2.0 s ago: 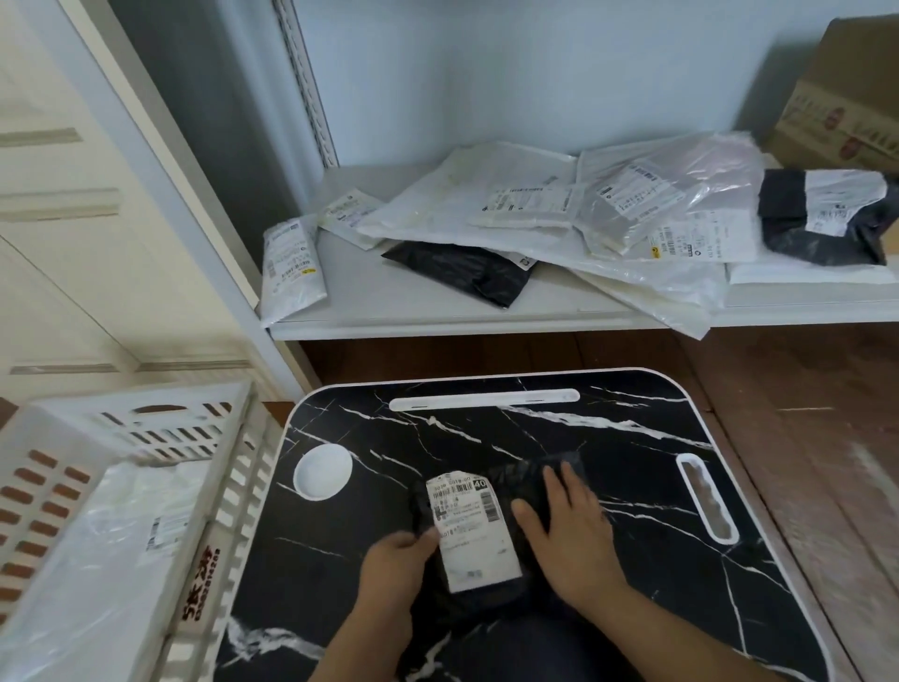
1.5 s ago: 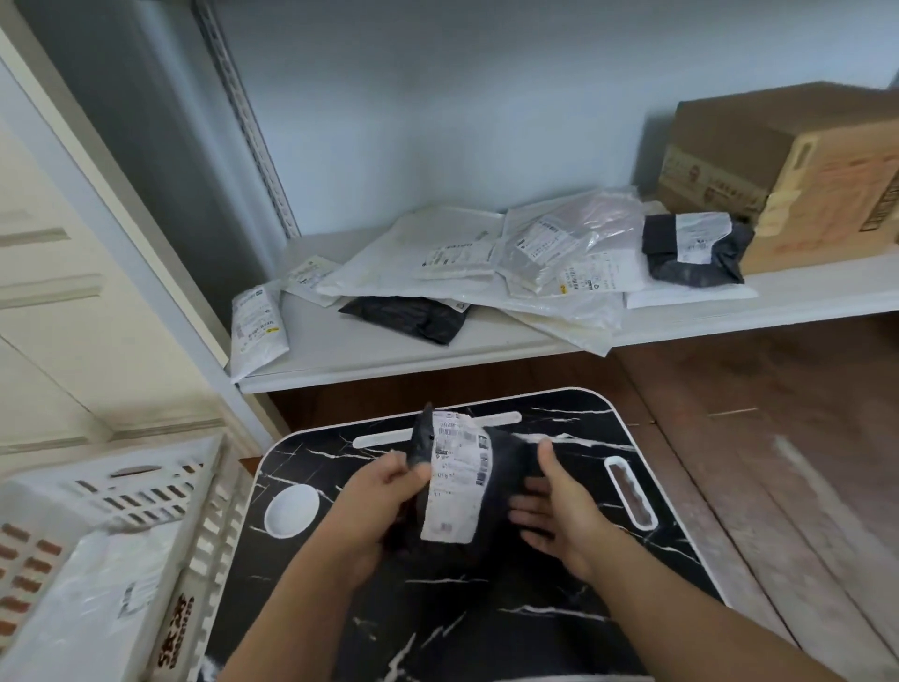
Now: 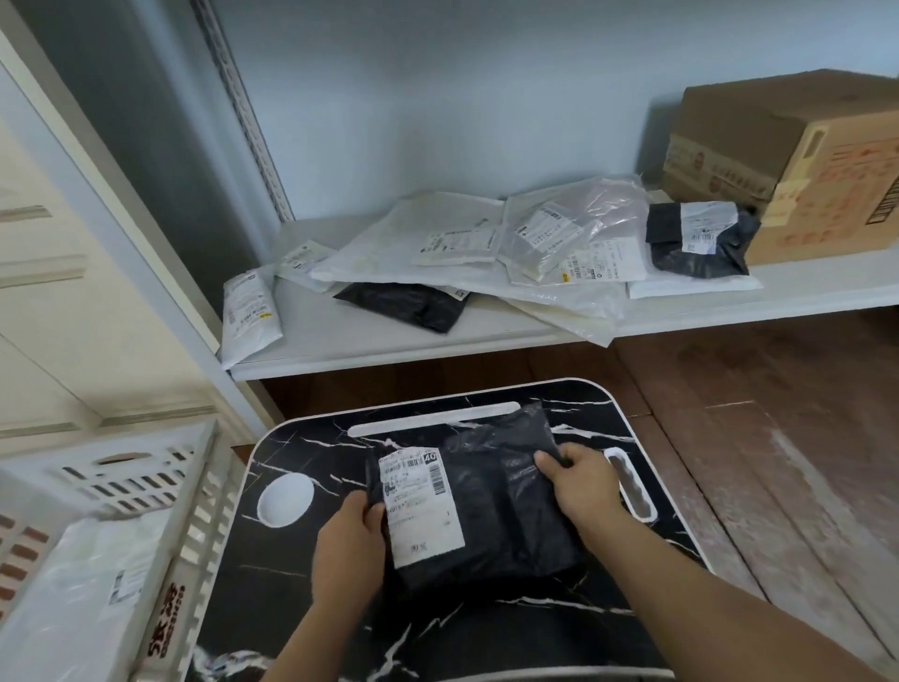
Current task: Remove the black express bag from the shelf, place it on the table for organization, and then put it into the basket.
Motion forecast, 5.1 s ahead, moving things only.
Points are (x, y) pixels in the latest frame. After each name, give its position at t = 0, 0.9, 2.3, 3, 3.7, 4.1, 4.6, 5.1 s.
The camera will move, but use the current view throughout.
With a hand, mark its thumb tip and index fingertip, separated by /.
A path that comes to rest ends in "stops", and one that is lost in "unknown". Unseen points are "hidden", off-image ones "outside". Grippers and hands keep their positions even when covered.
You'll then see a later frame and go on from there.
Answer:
black express bag with white label: (475, 503) (488, 505) (472, 513) (422, 472) (58, 492) (156, 535) (167, 531) (170, 540)
left hand: (371, 500)/(372, 521) (440, 518)/(427, 490) (469, 512)/(448, 465) (364, 489)/(367, 473) (32, 538)/(35, 525) (140, 577)/(137, 574) (185, 548)/(137, 527) (199, 572)/(205, 533)
right hand: (536, 453)/(539, 470) (446, 513)/(446, 487) (481, 498)/(500, 469) (473, 439)/(507, 490) (133, 423)/(132, 430) (117, 545)/(151, 479) (145, 538)/(148, 482) (139, 541)/(147, 485)

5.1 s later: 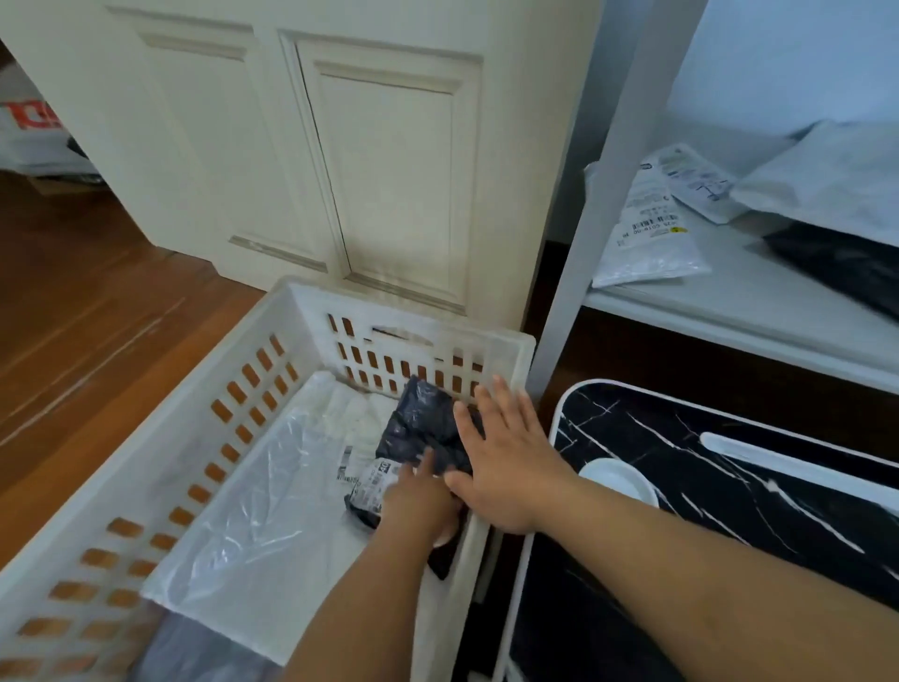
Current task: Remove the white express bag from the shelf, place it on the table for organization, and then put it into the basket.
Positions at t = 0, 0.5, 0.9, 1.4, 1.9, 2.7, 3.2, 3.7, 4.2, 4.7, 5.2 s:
narrow white express bag: (649, 229) (649, 229) (649, 229) (655, 203) outside outside outside outside outside outside outside
left hand: (445, 502)/(450, 455) (499, 383)/(479, 353) (762, 342)/(741, 280) (725, 288)/(681, 238) outside outside/(898, 564) outside/(849, 623) outside/(844, 617) outside/(893, 601) outside/(790, 553) outside
right hand: (446, 463)/(456, 392) (599, 454)/(605, 421) outside (887, 511)/(854, 442) outside outside outside outside outside outside outside

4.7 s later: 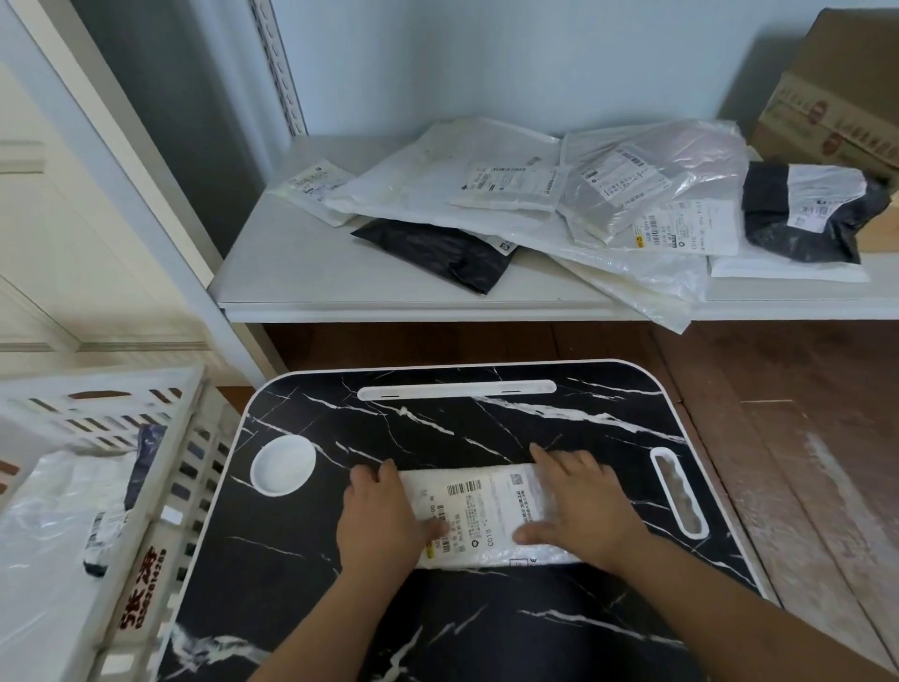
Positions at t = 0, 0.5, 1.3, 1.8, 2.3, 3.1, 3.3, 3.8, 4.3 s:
narrow white express bag: (480, 516) (424, 472) outside outside outside outside outside outside hidden
left hand: (448, 517)/(389, 456) (414, 459)/(408, 439) outside outside outside outside outside outside/(22, 639) (310, 360)/(316, 333)
right hand: (508, 533)/(529, 440) (440, 489)/(441, 469) outside outside/(66, 659) outside/(47, 654) outside/(33, 650) outside/(38, 651) (42, 587)/(55, 544) (407, 354)/(432, 330)

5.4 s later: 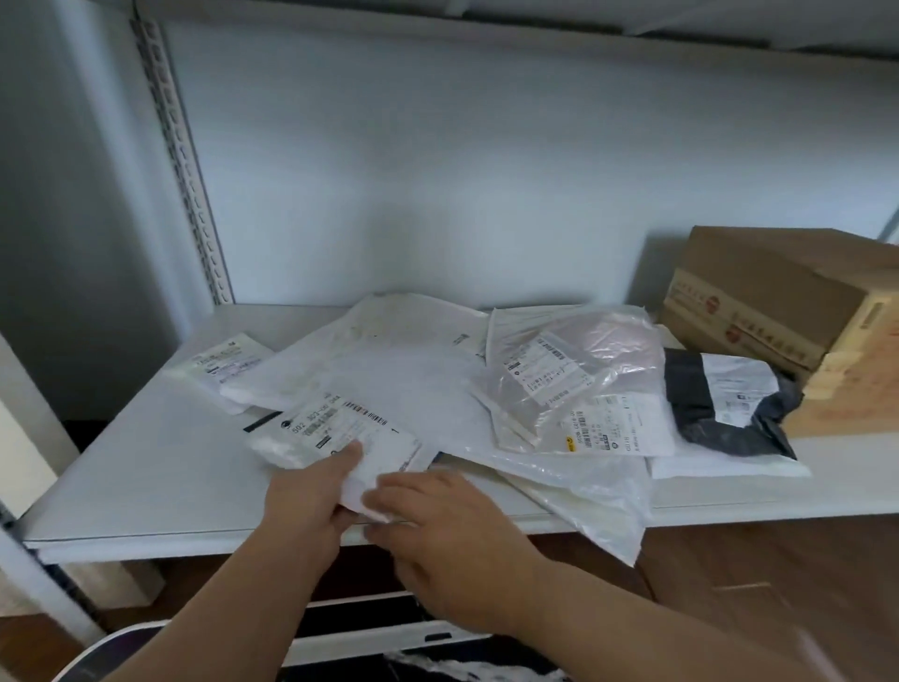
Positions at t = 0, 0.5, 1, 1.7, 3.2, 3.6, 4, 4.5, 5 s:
small flat white express bag: (341, 443) (341, 472) (293, 612) outside outside outside outside outside outside
small glossy white express bag: (545, 377) (545, 376) (457, 425) outside outside outside outside outside outside
left hand: (366, 437)/(358, 443) (355, 484)/(339, 463) (282, 620)/(265, 594) outside outside outside outside outside outside
right hand: (402, 549)/(371, 529) (520, 385)/(531, 374) (498, 442)/(506, 419) outside outside outside outside outside/(276, 665) outside

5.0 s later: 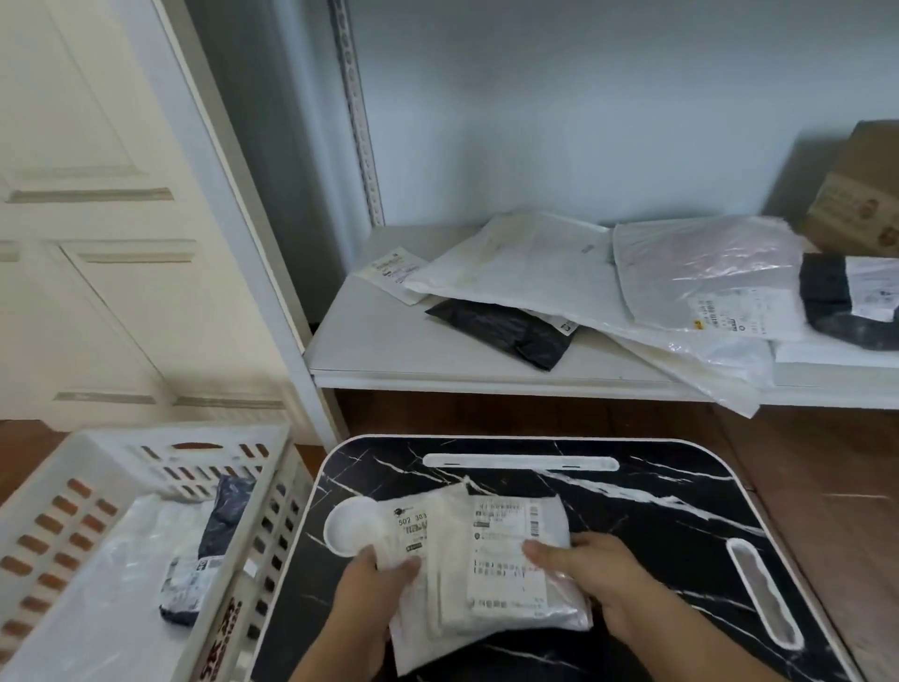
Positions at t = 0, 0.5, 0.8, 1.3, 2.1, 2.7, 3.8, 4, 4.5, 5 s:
small flat white express bag: (419, 577) (216, 484) (33, 623) (143, 572) (148, 541) hidden hidden hidden hidden hidden
small glossy white express bag: (508, 562) (277, 456) (59, 563) (143, 559) (164, 532) stops
large translucent white express bag: (708, 276) (708, 276) (708, 276) (708, 276) (708, 276) (708, 276) (688, 268) (602, 276) (507, 488) (533, 569)
left hand: (418, 567)/(415, 557) (203, 451)/(220, 438) outside/(25, 550) (143, 574)/(135, 588) (175, 561)/(137, 541) (345, 377)/(327, 370) (570, 339)/(560, 338) (512, 253)/(507, 287) (423, 530)/(376, 541) (445, 488)/(402, 477)
right hand: (522, 571)/(538, 567) (274, 446)/(282, 434) (25, 557)/(75, 500) (171, 550)/(206, 531) (145, 538)/(185, 499) (453, 383)/(471, 374) (709, 313)/(691, 268) (665, 318)/(617, 298) (650, 504)/(683, 497) (653, 492)/(677, 533)

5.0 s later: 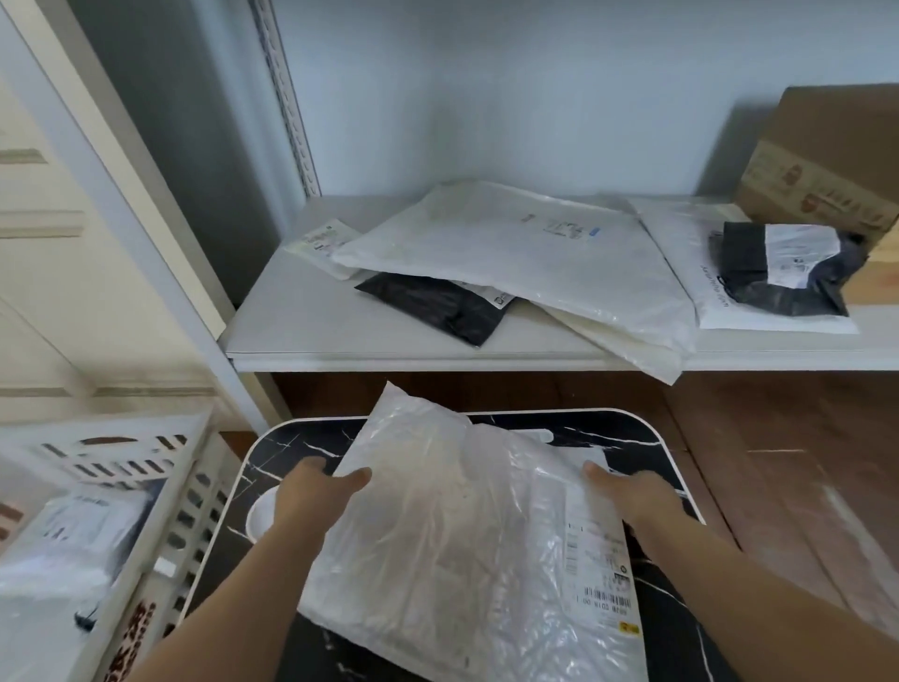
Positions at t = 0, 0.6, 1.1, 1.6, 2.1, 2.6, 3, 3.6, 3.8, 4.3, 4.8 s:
large translucent white express bag: (475, 541) (456, 520) (453, 539) (453, 554) (453, 533) (454, 535) (454, 536) (450, 526) (447, 514) (444, 545) (449, 576)
left hand: (370, 471)/(329, 462) (348, 410)/(321, 446) (308, 427)/(310, 447) (456, 537)/(451, 504) (453, 553)/(449, 503) (454, 553)/(449, 504) (456, 554)/(452, 510) (432, 506)/(412, 456) (434, 500)/(412, 453) (439, 523)/(434, 475) (433, 595)/(428, 548)
right hand: (580, 462)/(602, 500) (542, 442)/(547, 447) (584, 402)/(593, 423) (469, 542)/(473, 497) (470, 543)/(476, 497) (469, 545)/(473, 499) (468, 546)/(473, 500) (486, 505)/(501, 451) (482, 500)/(499, 447) (453, 536)/(451, 486) (450, 601)/(451, 548)

